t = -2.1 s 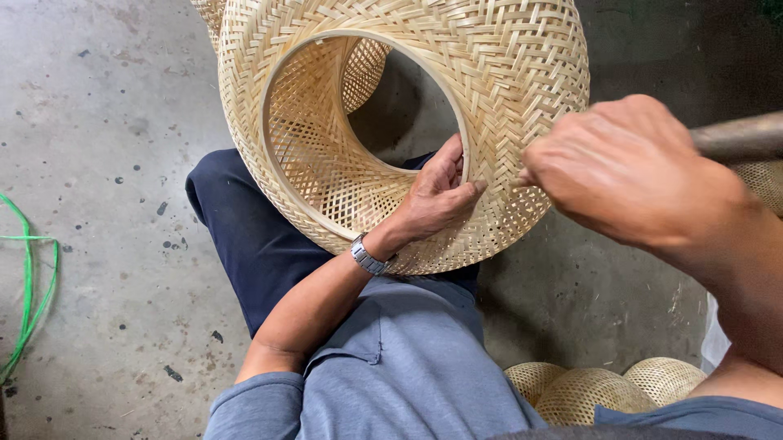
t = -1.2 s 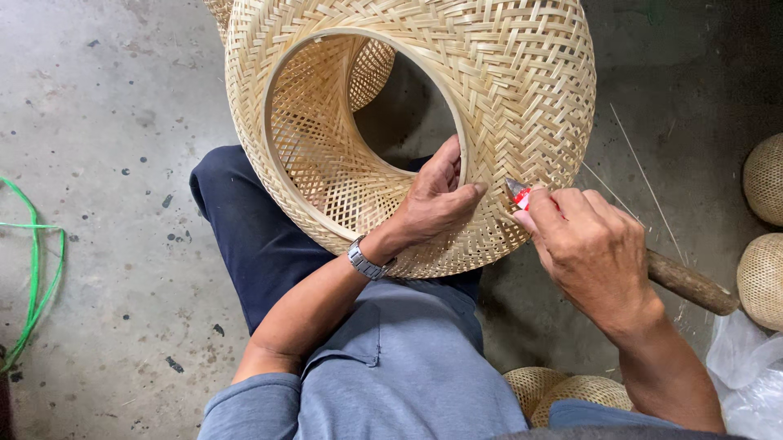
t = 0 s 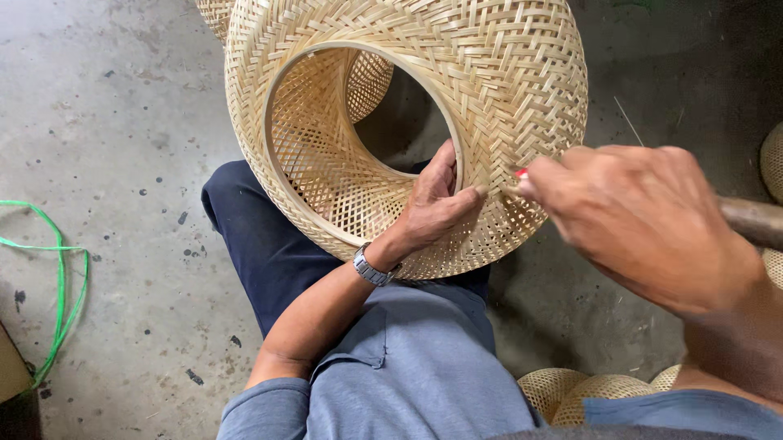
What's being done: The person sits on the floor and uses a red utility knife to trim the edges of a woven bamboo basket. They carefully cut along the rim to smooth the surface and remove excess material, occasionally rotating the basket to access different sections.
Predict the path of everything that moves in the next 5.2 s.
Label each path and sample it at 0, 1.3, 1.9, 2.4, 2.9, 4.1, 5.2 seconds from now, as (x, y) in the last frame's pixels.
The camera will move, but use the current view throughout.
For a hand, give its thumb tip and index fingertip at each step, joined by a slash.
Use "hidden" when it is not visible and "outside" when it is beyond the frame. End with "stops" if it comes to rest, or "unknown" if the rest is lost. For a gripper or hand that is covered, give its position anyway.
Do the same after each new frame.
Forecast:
left hand: (481, 189)/(483, 137) (465, 144)/(470, 120) (472, 162)/(466, 118) (481, 170)/(478, 133) (482, 169)/(478, 131) (477, 166)/(477, 131) (475, 164)/(475, 128)
right hand: (544, 190)/(569, 187) (531, 194)/(532, 175) (531, 206)/(533, 179) (516, 207)/(525, 180) (512, 210)/(523, 189) (513, 202)/(527, 159) (528, 184)/(524, 159)

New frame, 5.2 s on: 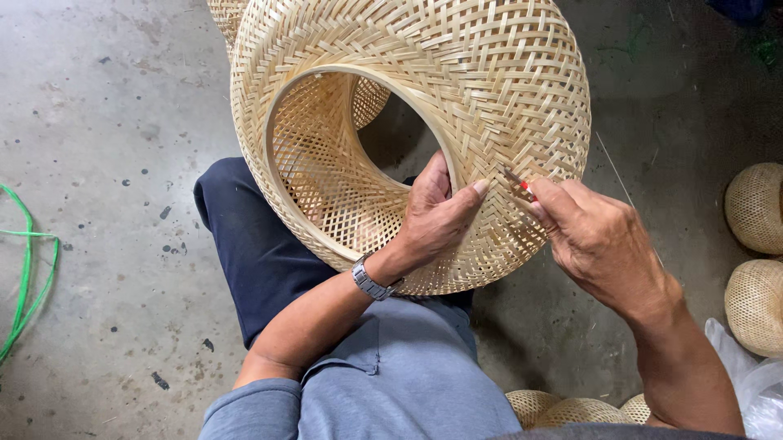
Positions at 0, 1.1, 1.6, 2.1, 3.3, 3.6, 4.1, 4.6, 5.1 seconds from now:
large woven bamboo basket: (410, 138) (414, 133) (416, 130) (417, 131) (418, 136) (402, 127) (394, 124) (403, 123) (411, 129)
red knife with long wooden handle: (526, 188) (568, 183) (528, 209) (537, 216) (524, 208) (521, 210) (503, 220) (531, 256) (516, 253)
left hand: (480, 184)/(483, 150) (485, 185)/(489, 149) (483, 187)/(487, 144) (485, 188)/(491, 149) (482, 171)/(479, 136) (485, 176)/(481, 140) (483, 191)/(489, 168) (480, 200)/(483, 176) (483, 207)/(487, 181)
right hand: (532, 210)/(531, 185) (529, 191)/(526, 143) (519, 229)/(516, 161) (507, 216)/(491, 163) (512, 222)/(517, 201) (514, 220)/(519, 206) (500, 228)/(506, 216) (496, 244)/(521, 214) (488, 237)/(506, 214)

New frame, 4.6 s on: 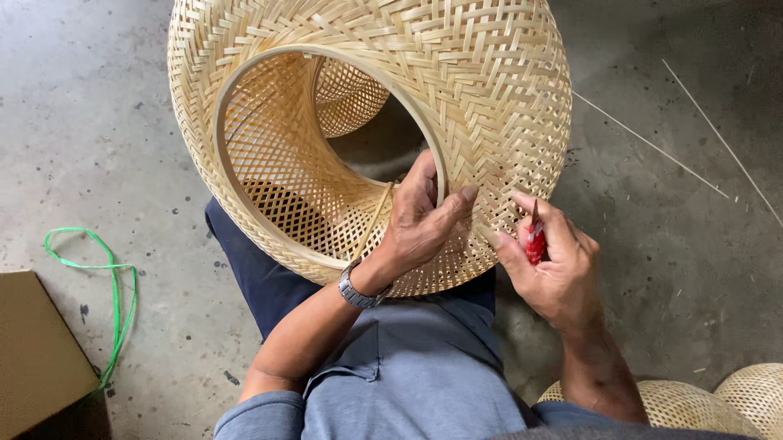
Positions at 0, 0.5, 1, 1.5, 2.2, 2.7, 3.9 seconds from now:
red knife with long wooden handle: (536, 243) (522, 241) (521, 250) (534, 234) (506, 213) (520, 218) (507, 213)
right hand: (495, 235)/(516, 199) (489, 227)/(503, 200) (487, 236)/(503, 201) (520, 244)/(534, 201) (502, 231)/(507, 206) (510, 229)/(516, 196) (507, 232)/(509, 210)

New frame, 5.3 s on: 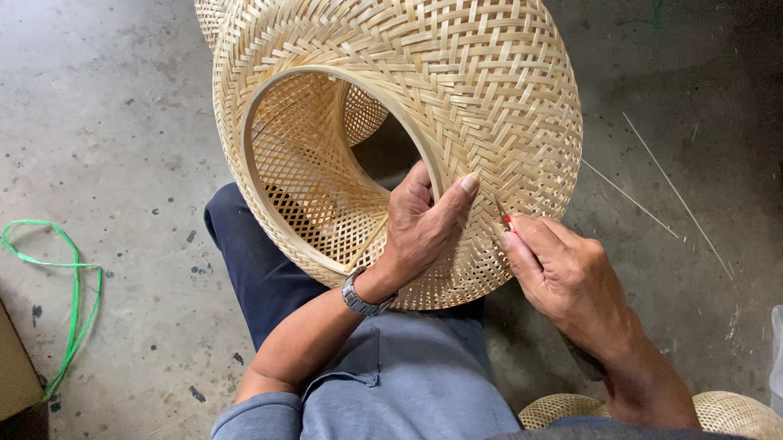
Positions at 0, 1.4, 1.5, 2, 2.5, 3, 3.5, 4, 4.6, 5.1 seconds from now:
red knife with long wooden handle: (508, 221) (502, 213) (501, 211) (511, 224) (533, 237) (527, 241) (518, 225) (506, 222) (501, 219) (499, 214)
left hand: (466, 182)/(472, 169) (470, 184)/(472, 171) (469, 184)/(471, 173) (469, 185)/(469, 163) (470, 189)/(469, 166) (461, 164)/(474, 153) (459, 160)/(465, 151) (465, 170)/(469, 157) stops
right hand: (508, 241)/(510, 222) (501, 232)/(504, 215) (497, 229)/(503, 213) (505, 232)/(512, 211) (494, 236)/(513, 187) (495, 241)/(503, 192) (508, 233)/(515, 209) (499, 236)/(504, 210) stops

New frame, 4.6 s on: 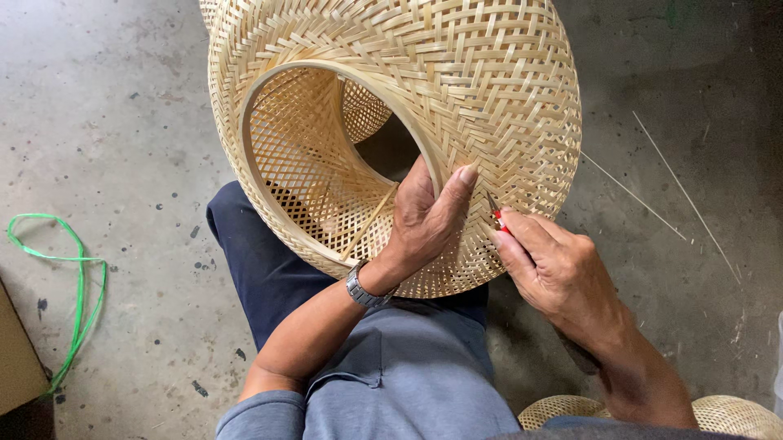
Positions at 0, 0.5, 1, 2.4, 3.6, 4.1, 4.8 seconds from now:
left hand: (468, 174)/(474, 154) (468, 174)/(472, 156) (463, 174)/(468, 159) (464, 172)/(471, 168) (467, 173)/(468, 147) (463, 175)/(463, 143) (461, 171)/(455, 145)

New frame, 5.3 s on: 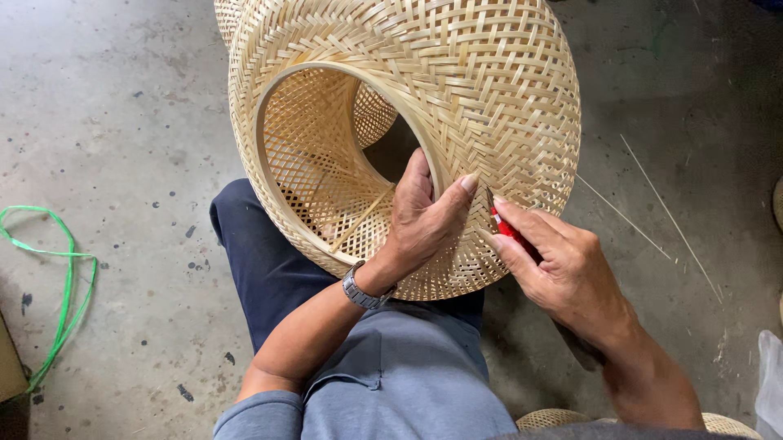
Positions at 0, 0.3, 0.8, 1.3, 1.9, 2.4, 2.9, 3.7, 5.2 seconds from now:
large woven bamboo basket: (404, 142) (404, 140) (402, 138) (401, 142) (401, 142) (403, 139) (406, 138) (429, 136) (431, 148)
red knife with long wooden handle: (505, 227) (507, 226) (506, 228) (507, 227) (503, 223) (506, 221) (499, 221) (493, 210) (501, 225)
left hand: (467, 180)/(462, 154) (467, 180)/(462, 154) (463, 179)/(457, 154) (452, 170)/(461, 146) (456, 167)/(464, 145) (460, 166)/(466, 153) (461, 168)/(463, 139) (477, 170)/(479, 165) (489, 194)/(486, 170)
right hand: (492, 242)/(497, 200) (498, 236)/(499, 195) (496, 239)/(497, 198) (495, 241)/(493, 195) (493, 233)/(491, 196) (496, 228)/(495, 193) (493, 232)/(490, 195) (494, 231)/(492, 190) (495, 223)/(501, 198)

